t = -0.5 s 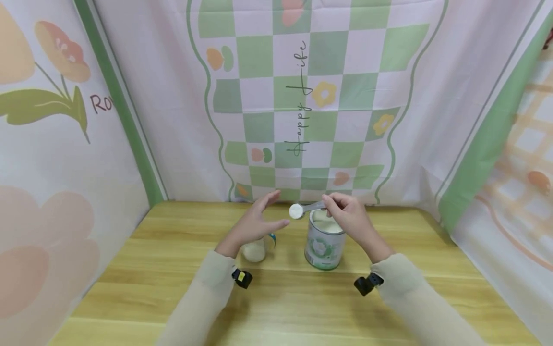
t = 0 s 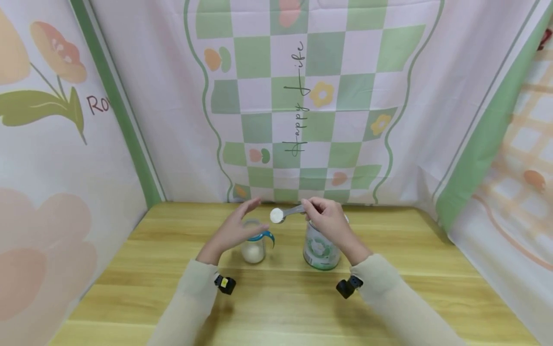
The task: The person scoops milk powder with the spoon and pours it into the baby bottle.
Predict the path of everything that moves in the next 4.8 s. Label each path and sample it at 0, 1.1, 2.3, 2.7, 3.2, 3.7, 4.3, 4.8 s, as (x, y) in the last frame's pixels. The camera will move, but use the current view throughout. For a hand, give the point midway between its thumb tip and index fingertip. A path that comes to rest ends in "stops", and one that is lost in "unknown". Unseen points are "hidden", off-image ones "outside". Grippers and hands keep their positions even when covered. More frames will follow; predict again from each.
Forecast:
small gray measuring spoon: (289, 212) (266, 217) (260, 226) (259, 227) (258, 227) (257, 227) (257, 228) (261, 223)
left hand: (276, 211) (269, 229) stops
right hand: (314, 208) (289, 213) (277, 225) (278, 231) (277, 238) (279, 239) (279, 238) (281, 231)

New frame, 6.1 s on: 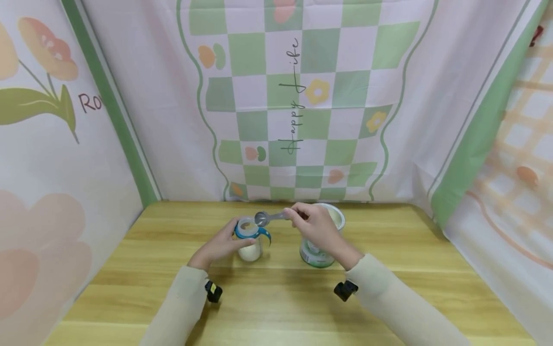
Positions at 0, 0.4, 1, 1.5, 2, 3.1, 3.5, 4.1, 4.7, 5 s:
small gray measuring spoon: (273, 216) (285, 217) (304, 212) (318, 209) (327, 209) (332, 216) (331, 216) (330, 219) stops
left hand: (263, 228) (264, 229) (265, 222) (282, 217) (302, 218) (325, 220) (328, 218) (333, 218) stops
right hand: (299, 218) (310, 214) (329, 208) (347, 208) (356, 208) (352, 210) (350, 212) (346, 215) (344, 221) (342, 224)

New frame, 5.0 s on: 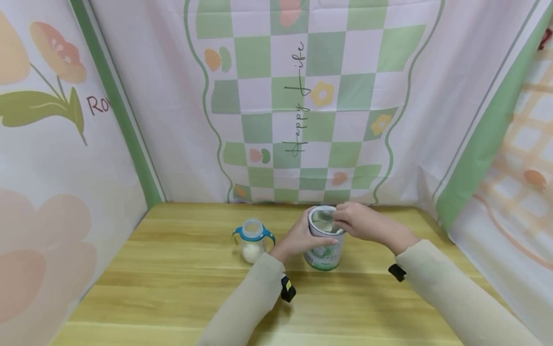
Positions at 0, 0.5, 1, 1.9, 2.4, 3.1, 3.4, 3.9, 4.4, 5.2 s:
right hand: (347, 227) (347, 228) (349, 223) (360, 219) (359, 218) (358, 219) (358, 219) (359, 220) (364, 220) (365, 220)

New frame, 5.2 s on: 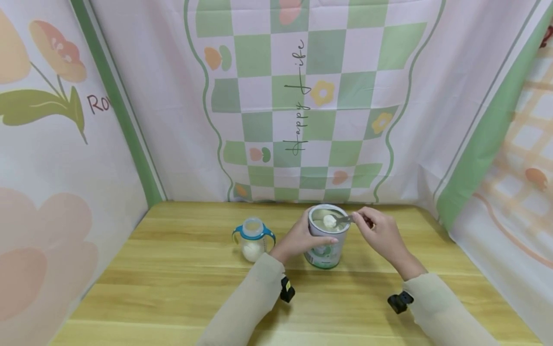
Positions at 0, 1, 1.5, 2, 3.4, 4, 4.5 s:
small gray measuring spoon: (340, 220) (342, 218) (342, 215) (342, 210) (294, 209) (276, 209) (267, 212)
left hand: (340, 221) (339, 220) (333, 216) (325, 212) (280, 208) (269, 218) (269, 226)
right hand: (365, 219) (367, 217) (370, 214) (371, 208) (321, 205) (302, 206) (291, 209)

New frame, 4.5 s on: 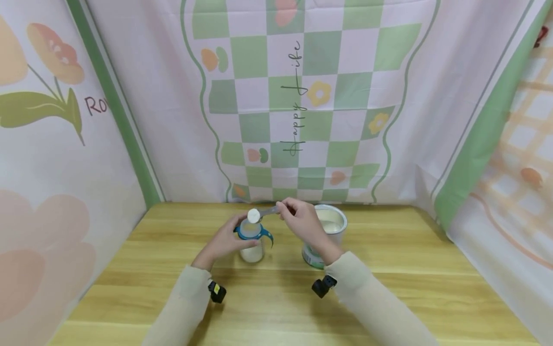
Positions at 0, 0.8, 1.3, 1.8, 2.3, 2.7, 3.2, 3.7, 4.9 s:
small gray measuring spoon: (264, 212) (259, 219) (256, 222) (257, 225) (255, 226) (255, 227) (254, 226) (255, 225) (270, 217)
right hand: (288, 209) (279, 216) (276, 221) (276, 228) (277, 235) (278, 237) (278, 235) (281, 235) (294, 222)

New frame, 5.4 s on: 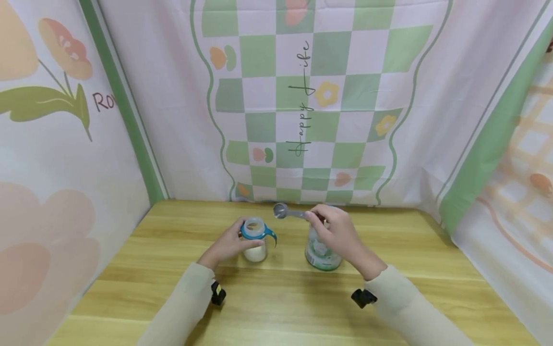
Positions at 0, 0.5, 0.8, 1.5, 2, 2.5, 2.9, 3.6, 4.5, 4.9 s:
small gray measuring spoon: (292, 213) (313, 211) (325, 211) (340, 212) (341, 217) (337, 220) (335, 222) (332, 223) (326, 223) (325, 225)
left hand: (271, 230) (272, 229) (273, 228) (287, 214) (310, 217) (326, 223) (332, 224) (339, 223) stops
right hand: (319, 219) (341, 213) (353, 213) (367, 214) (365, 217) (359, 220) (359, 222) (354, 221) (344, 221) (342, 223)

